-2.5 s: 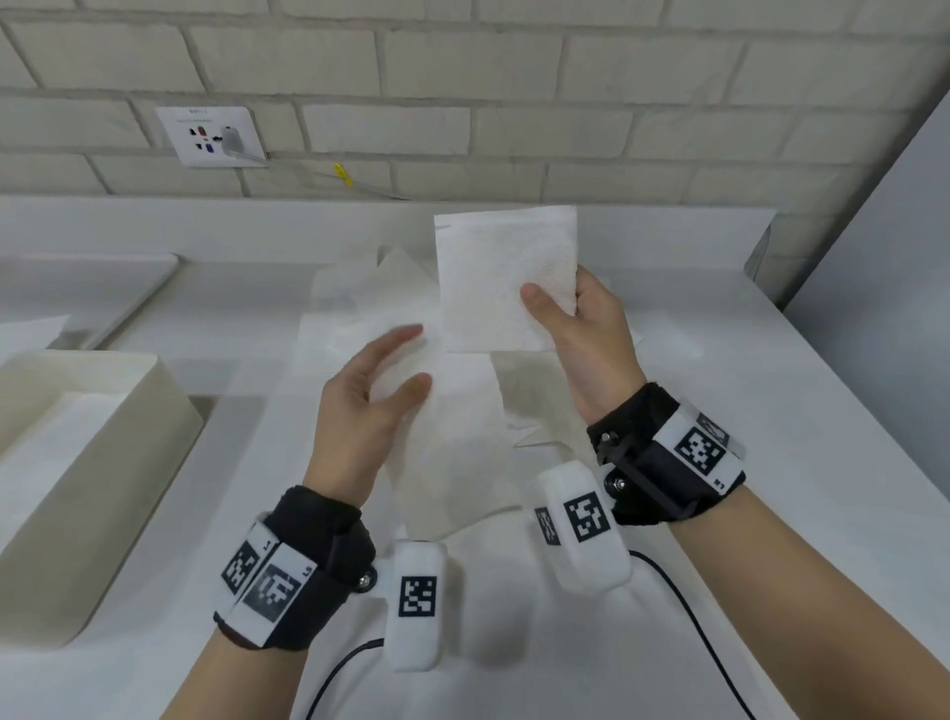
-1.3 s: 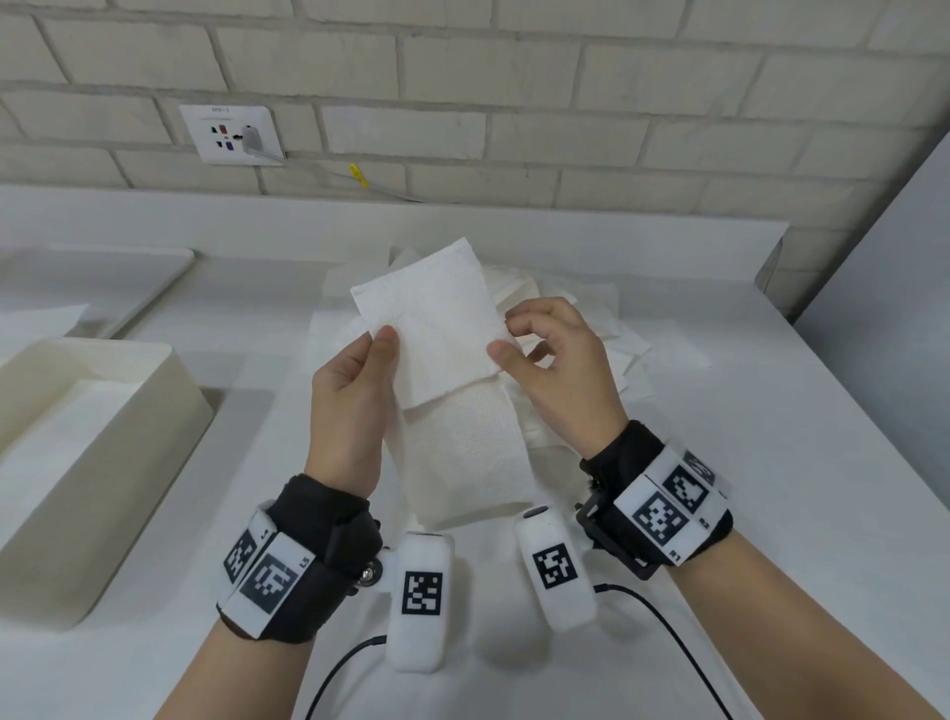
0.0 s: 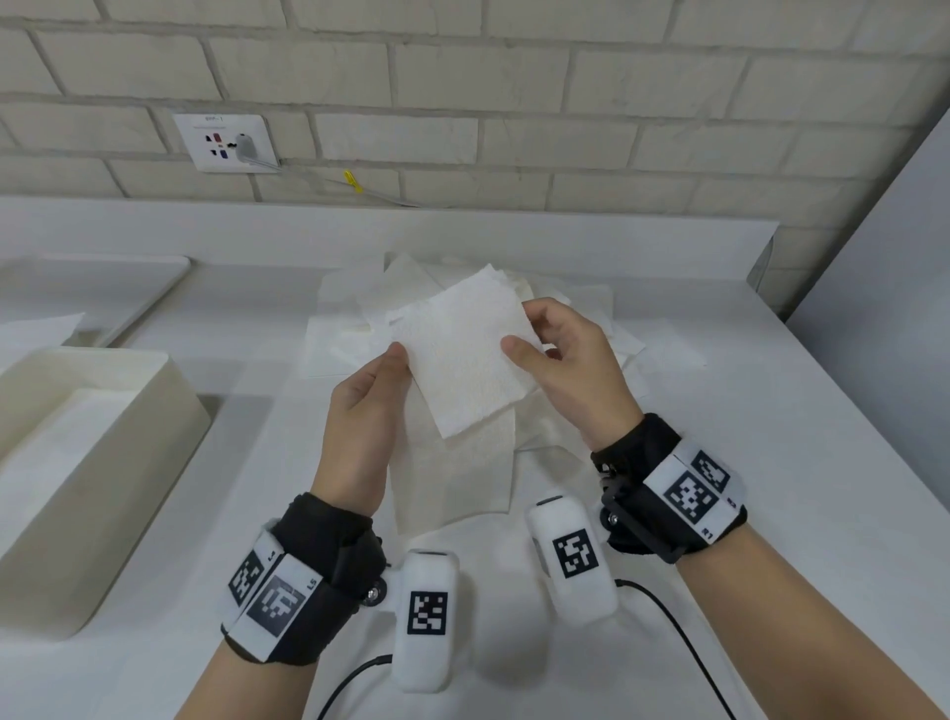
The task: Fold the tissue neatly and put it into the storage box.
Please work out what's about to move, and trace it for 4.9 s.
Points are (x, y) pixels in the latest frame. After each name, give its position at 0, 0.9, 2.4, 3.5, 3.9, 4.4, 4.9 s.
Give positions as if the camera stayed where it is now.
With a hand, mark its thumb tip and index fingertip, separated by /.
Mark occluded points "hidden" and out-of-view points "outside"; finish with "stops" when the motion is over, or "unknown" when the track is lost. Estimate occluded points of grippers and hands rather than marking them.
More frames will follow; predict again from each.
stack of white tissues: (453, 468) (465, 467) (470, 438) (445, 388) (440, 382) (446, 388) (439, 390)
folded white tissue: (466, 350) (483, 356) (486, 378) hidden hidden hidden hidden
white tissue sheet: hidden hidden hidden (558, 394) (541, 392) stops
left hand: (401, 345)/(428, 381) (442, 368)/(462, 394) (494, 385)/(507, 395) (440, 372)/(436, 339) (443, 380)/(423, 332) (448, 383)/(433, 339) (437, 380)/(424, 336)
right hand: (501, 338)/(497, 322) (518, 374)/(519, 293) (480, 349)/(483, 347) (550, 461)/(571, 404) (589, 397)/(571, 396) (575, 397)/(543, 402) (565, 357)/(550, 356)

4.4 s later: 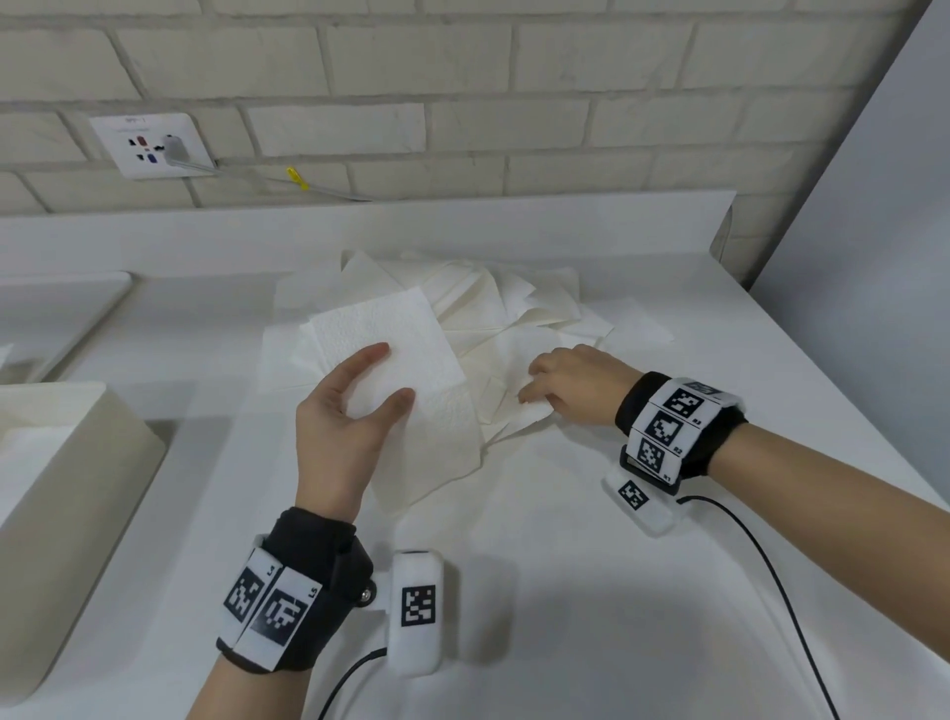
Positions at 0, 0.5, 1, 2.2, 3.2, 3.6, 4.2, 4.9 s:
stack of white tissues: (408, 393) (400, 397) (392, 405) (427, 382) (282, 334) (417, 361) (364, 351) (380, 353)
white tissue sheet: (512, 383) (504, 381) (531, 317) (471, 326) (499, 342) (464, 366) (508, 279) (429, 365)
left hand: (410, 389)/(389, 344) (398, 386)/(379, 342) (382, 374)/(366, 333) (469, 345)/(442, 308) (217, 300)/(259, 315) (383, 294)/(412, 347) (281, 303)/(322, 325) (334, 303)/(383, 316)
right hand: (546, 387)/(515, 394) (531, 348)/(516, 349) (563, 228)/(564, 248) (479, 209)/(497, 238) (514, 263)/(515, 255) (433, 271)/(442, 267) (494, 261)/(481, 201) (415, 291)/(424, 304)

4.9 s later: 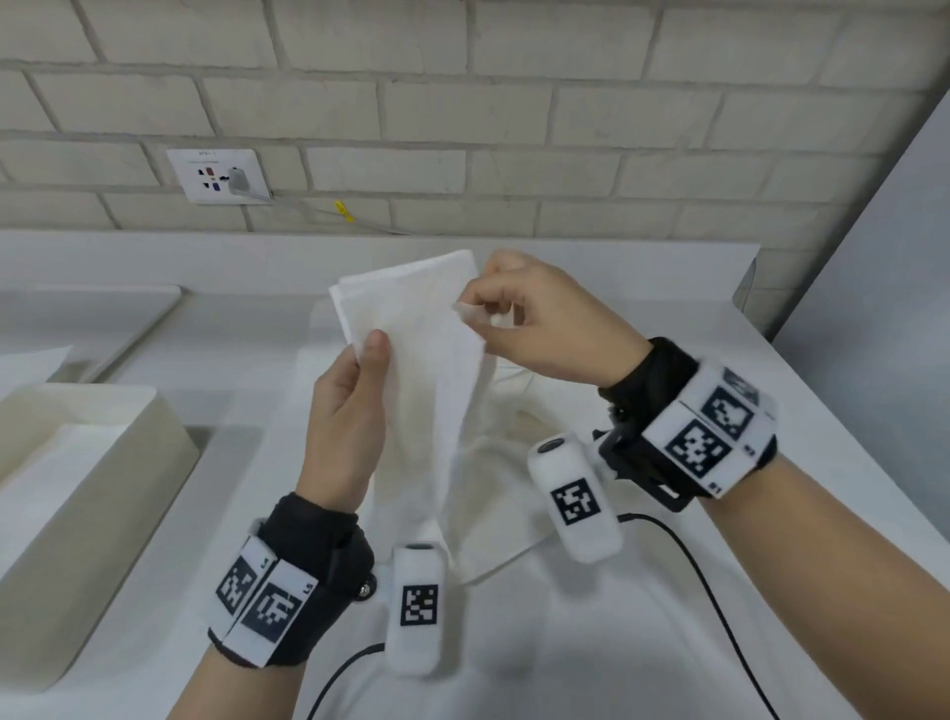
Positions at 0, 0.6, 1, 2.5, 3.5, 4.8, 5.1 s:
stack of white tissues: (416, 379) (434, 414) (374, 397) (238, 394) (247, 394) (257, 439) (255, 428)
left hand: (378, 330)/(422, 345) (422, 365)/(417, 345) (389, 409)/(343, 343) (233, 413)/(220, 362) (236, 430)/(207, 396) (228, 469)/(204, 429) (219, 460)/(207, 429)
right hand: (454, 324)/(460, 337) (430, 311)/(463, 279) (408, 364)/(416, 359) (292, 380)/(304, 379) (281, 425)/(298, 400) (326, 400)/(314, 387) (334, 391)/(318, 384)

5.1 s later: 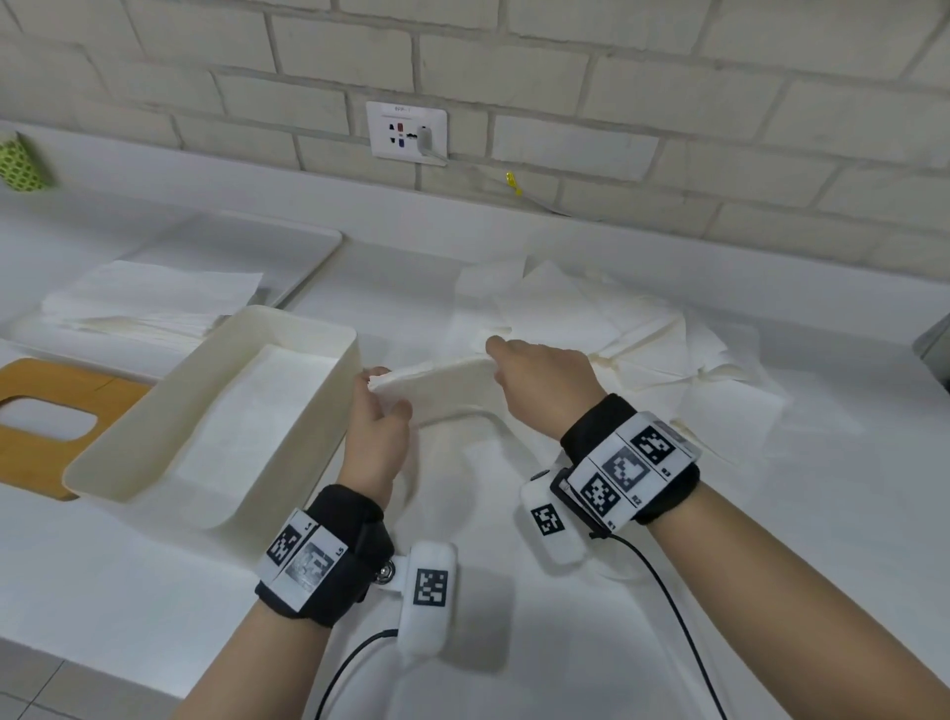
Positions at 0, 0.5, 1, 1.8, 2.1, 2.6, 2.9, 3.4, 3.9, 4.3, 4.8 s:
stack of white tissues: (442, 386) (448, 396) (454, 387) (437, 356) (441, 380) (310, 375) (240, 368) (254, 418) stops
left hand: (400, 407)/(394, 376) (410, 403)/(411, 373) (424, 383)/(404, 377) (431, 405)/(413, 361) (436, 426)/(415, 357) (253, 410)/(274, 380) (180, 456)/(195, 383) (197, 491)/(220, 435) (253, 454)/(256, 435) (467, 444)/(473, 429) (585, 530)/(572, 483)
right hand: (514, 366)/(498, 355) (521, 377)/(494, 361) (495, 370)/(488, 356) (464, 342)/(466, 335) (451, 333)/(464, 306) (398, 258)/(371, 267) (320, 281)/(279, 272) (315, 362)/(325, 377) (309, 349)/(302, 344) (505, 496)/(516, 466) (617, 511)/(583, 501)

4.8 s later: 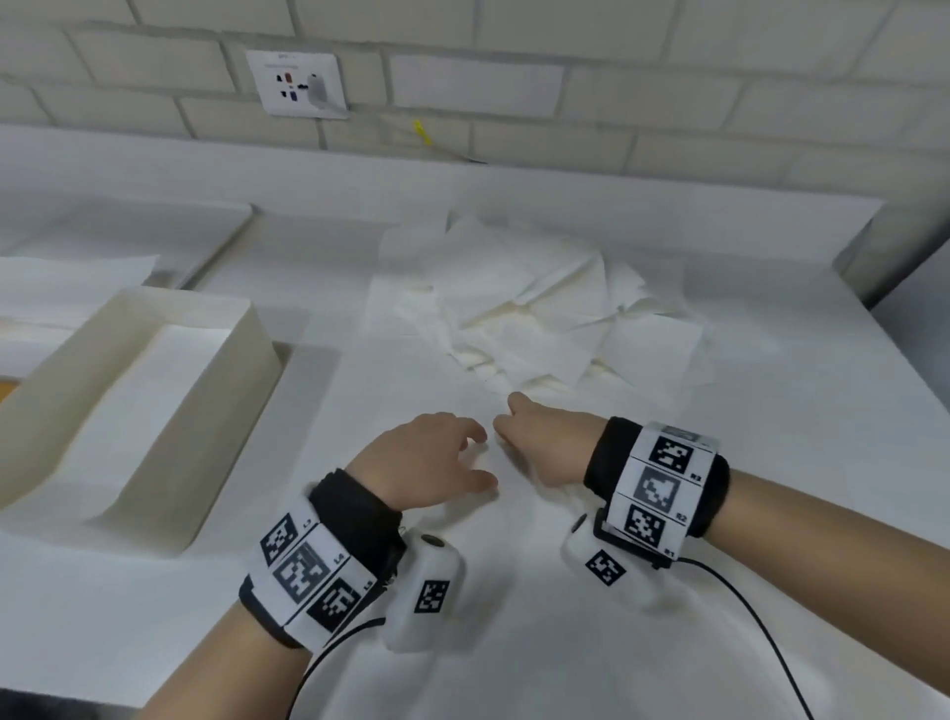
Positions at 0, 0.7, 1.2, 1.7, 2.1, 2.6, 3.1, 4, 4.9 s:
bundle of white tissues: hidden (517, 377) (504, 353) (498, 365) (487, 381) (450, 389) (446, 393) (439, 398) (468, 378)
white tissue sheet: hidden hidden hidden hidden hidden hidden (515, 344) (538, 337) (566, 348)
left hand: (500, 476)/(492, 432) (507, 360)/(509, 363) (452, 341)/(478, 365) (454, 317)/(502, 337) (470, 346)/(493, 341) (419, 345)/(441, 340) (421, 384)/(429, 368) (407, 380)/(415, 320) (480, 309)/(515, 305)
right hand: (539, 455)/(507, 449) (532, 346)/(529, 328) (539, 301)/(543, 315) (547, 266)/(538, 272) (485, 334)/(515, 302) (533, 402)/(535, 395) (533, 363)/(528, 324) (559, 293)/(557, 294) (581, 261)/(573, 250)

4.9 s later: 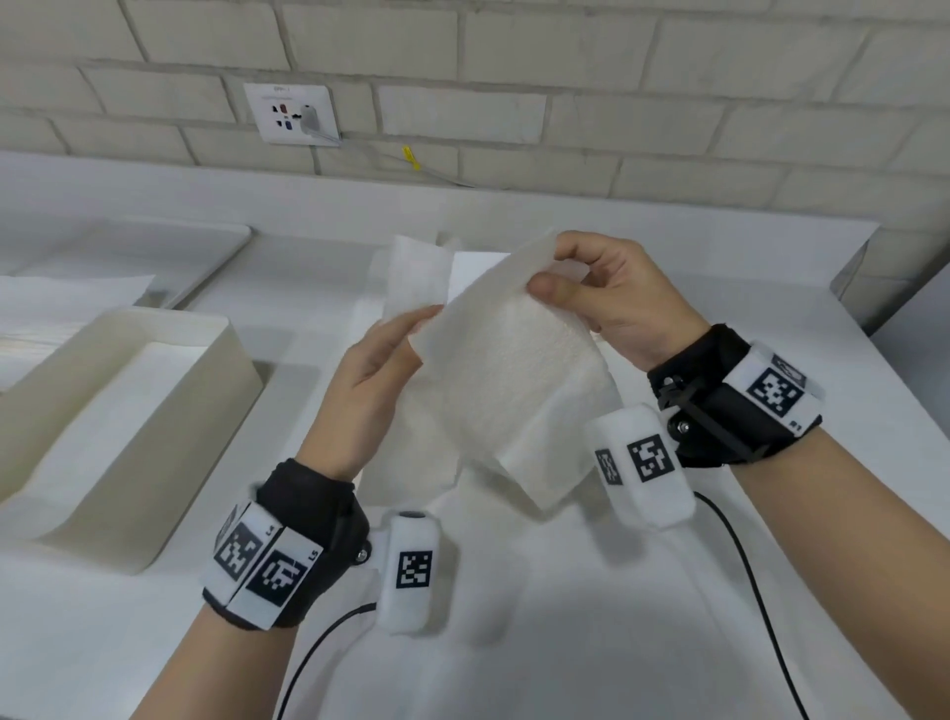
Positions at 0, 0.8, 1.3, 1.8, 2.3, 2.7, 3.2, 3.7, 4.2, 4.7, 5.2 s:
bundle of white tissues: (413, 401) (401, 366) (451, 363) (449, 381) (483, 392) (513, 396) (501, 410) (485, 408) (473, 419) (451, 432) (445, 385)
white tissue sheet: (517, 371) (485, 366) (461, 363) hidden hidden hidden hidden hidden hidden hidden hidden
white tissue sheet: hidden hidden hidden (647, 374) (647, 374) (647, 374) (633, 377) (629, 371) (661, 360) (514, 348) (447, 379)
left hand: (425, 332)/(464, 328) (399, 308)/(420, 312) (412, 332)/(442, 338) (420, 342)/(445, 344) (462, 359)/(436, 287) (482, 359)/(507, 353) (472, 367)/(497, 372) (454, 370)/(468, 357) (426, 380)/(433, 318) (428, 340)/(464, 318) (409, 342)/(435, 358)
right hand: (531, 284)/(520, 274) (522, 273)/(510, 277) (496, 278)/(492, 288) (477, 317)/(485, 306) (498, 356)/(524, 309) (523, 366)/(539, 327) (620, 359)/(632, 348) (657, 364)/(655, 338) (610, 323)/(609, 318) (550, 277)/(538, 302) (456, 348)/(493, 313)

